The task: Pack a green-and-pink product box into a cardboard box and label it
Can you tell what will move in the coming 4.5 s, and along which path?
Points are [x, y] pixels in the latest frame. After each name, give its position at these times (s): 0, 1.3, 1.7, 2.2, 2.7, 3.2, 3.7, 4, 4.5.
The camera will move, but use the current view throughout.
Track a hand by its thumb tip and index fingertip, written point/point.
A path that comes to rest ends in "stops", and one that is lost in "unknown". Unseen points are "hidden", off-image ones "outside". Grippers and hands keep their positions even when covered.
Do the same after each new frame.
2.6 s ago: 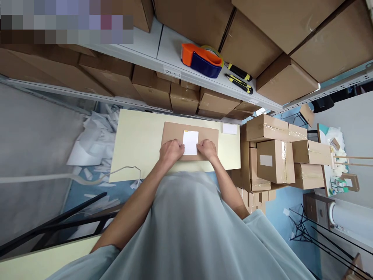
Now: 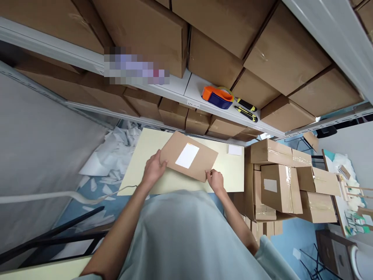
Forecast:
brown cardboard box: [188, 156] [178, 146] stops
white shipping label: [187, 156] [176, 143] stops
orange and blue tape dispenser: [218, 97] [214, 95] [208, 166] [209, 180] [171, 213] [142, 246] [173, 224] [192, 209] [195, 191]
left hand: [167, 159]/[160, 150] [185, 157]/[186, 147] [205, 182]/[204, 180] [204, 197]/[202, 194] [120, 243]/[128, 218] [89, 277]/[105, 268] [130, 226]/[138, 226] [152, 198]/[157, 199] [166, 178]/[170, 177]
right hand: [207, 171]/[208, 175] [215, 106]/[220, 97] [206, 175]/[202, 168] [204, 195]/[199, 187] [172, 228]/[173, 219] [158, 249]/[164, 243] [169, 242]/[177, 230] [189, 221]/[196, 213] [193, 200]/[199, 192]

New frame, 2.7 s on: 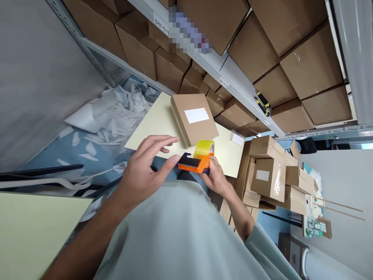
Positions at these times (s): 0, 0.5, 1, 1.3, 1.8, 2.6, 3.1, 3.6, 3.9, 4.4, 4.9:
brown cardboard box: [194, 118] [194, 118] [194, 118] [194, 118] [194, 118] [194, 118] [194, 116] [194, 118] [195, 118] [193, 118] [187, 126]
white shipping label: [196, 115] [196, 115] [196, 115] [196, 115] [196, 115] [196, 115] [196, 115] [199, 118] [201, 118] [199, 118] [191, 124]
orange and blue tape dispenser: [196, 159] [180, 172] [181, 181] [196, 175] [199, 163] [197, 162] [201, 165] [201, 164] [224, 166] [213, 158] [200, 149]
left hand: [176, 155]/[179, 142] [151, 171]/[156, 173] [153, 164]/[156, 169] [167, 152]/[169, 156] [177, 142]/[179, 144] [181, 139]/[181, 136] [200, 141]/[193, 136] [195, 139]/[187, 134] [203, 143]/[194, 138] [198, 140]/[188, 134] [180, 131]/[174, 122]
right hand: [196, 171]/[196, 166] [181, 184]/[185, 183] [175, 194]/[182, 187] [192, 184]/[198, 180] [195, 170]/[200, 166] [192, 167]/[197, 166] [193, 168]/[196, 168] [198, 167]/[198, 167] [223, 172]/[224, 170] unknown

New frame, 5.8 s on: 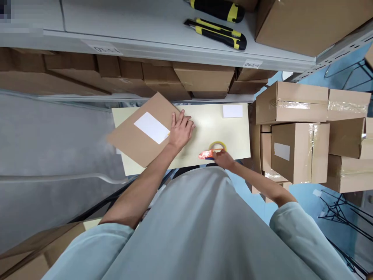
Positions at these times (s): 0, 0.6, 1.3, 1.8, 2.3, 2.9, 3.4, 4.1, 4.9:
brown cardboard box: [150, 129] [147, 139] [138, 133] [147, 134] [154, 133] [153, 136] [153, 136] [151, 136] [153, 133]
white shipping label: [152, 128] [150, 140] [140, 137] [148, 138] [153, 139] [148, 142] stops
orange and blue tape dispenser: [212, 152] [199, 135] [186, 154] [227, 144] [202, 127] [202, 138] [198, 141] [203, 105] outside
left hand: [192, 126]/[195, 126] [187, 156]/[193, 143] [179, 149]/[183, 142] [181, 155]/[188, 151] [184, 149]/[178, 136] [177, 155]/[165, 139] [182, 151]/[165, 136] [176, 127]/[168, 114] [80, 21]/outside
right hand: [217, 157]/[213, 152] [206, 138]/[201, 135] [187, 158]/[184, 158] [231, 149]/[229, 146] [208, 132]/[204, 128] [209, 142]/[202, 137] [202, 148]/[197, 141] [200, 117]/[210, 108] outside

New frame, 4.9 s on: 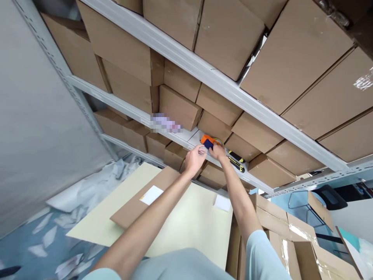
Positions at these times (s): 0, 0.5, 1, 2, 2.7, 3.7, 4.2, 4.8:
brown cardboard box: [147, 198] [147, 198] [147, 198] [147, 198] [147, 198] [157, 202] [161, 203] [165, 203]
white shipping label: [152, 195] [152, 195] [152, 195] [152, 195] [152, 195] [158, 204] stops
left hand: [204, 153]/[205, 147] [171, 198]/[172, 191] [170, 229]/[168, 222] [168, 226]/[169, 219] [166, 225]/[167, 218] [170, 227]/[169, 219] [126, 198]/[124, 195] [136, 201]/[143, 202]
right hand: [210, 148]/[213, 145] [204, 179]/[206, 172] [179, 228]/[178, 225] [175, 222]/[176, 223] [174, 219]/[174, 223] [170, 220]/[165, 220] unknown

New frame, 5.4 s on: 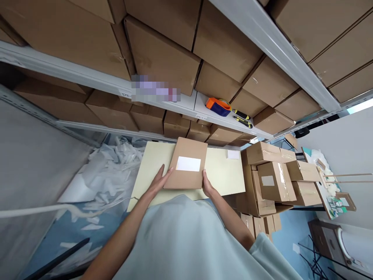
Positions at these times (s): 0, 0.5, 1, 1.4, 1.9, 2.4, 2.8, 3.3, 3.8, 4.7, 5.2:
brown cardboard box: [186, 164] [192, 170] [193, 170] [194, 170] [197, 172] [205, 161] [209, 165] [210, 176] [228, 185] outside outside
white shipping label: [188, 164] [193, 170] [196, 169] [209, 166] [212, 164] [209, 161] [213, 166] [215, 177] [235, 181] outside outside
left hand: [174, 167]/[167, 163] [183, 169]/[178, 164] [183, 181]/[178, 174] [207, 202]/[197, 175] [200, 161]/[190, 150] [190, 163]/[190, 161] [192, 147]/[188, 150] [185, 169]/[187, 175] [200, 186]/[197, 185] [266, 277]/[261, 259] outside/[269, 276]
right hand: [203, 169]/[195, 170] [206, 177]/[203, 174] [210, 181]/[206, 179] [223, 184]/[213, 184] [227, 178]/[218, 180] [223, 170]/[221, 167] [225, 172]/[222, 173] [229, 183]/[226, 182] [244, 199]/[238, 194] outside outside

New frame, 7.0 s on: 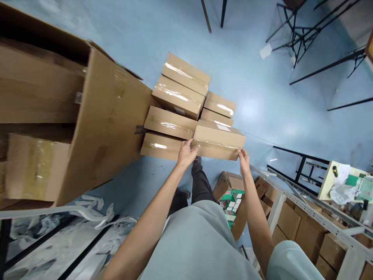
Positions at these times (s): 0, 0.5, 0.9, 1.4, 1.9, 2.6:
brown cardboard box: [219, 140] [186, 125] [157, 110] [162, 78] [156, 74] [156, 74]
left hand: [198, 148]/[195, 141] [167, 145]/[165, 141] [151, 141]/[152, 144] [150, 110]/[155, 112] [158, 136]/[161, 139] [41, 276]/[61, 253]
right hand: [238, 151]/[238, 149] [211, 118]/[212, 113] [161, 85]/[165, 84] [162, 42]/[168, 43] [174, 89]/[180, 81] [77, 257]/[101, 219]

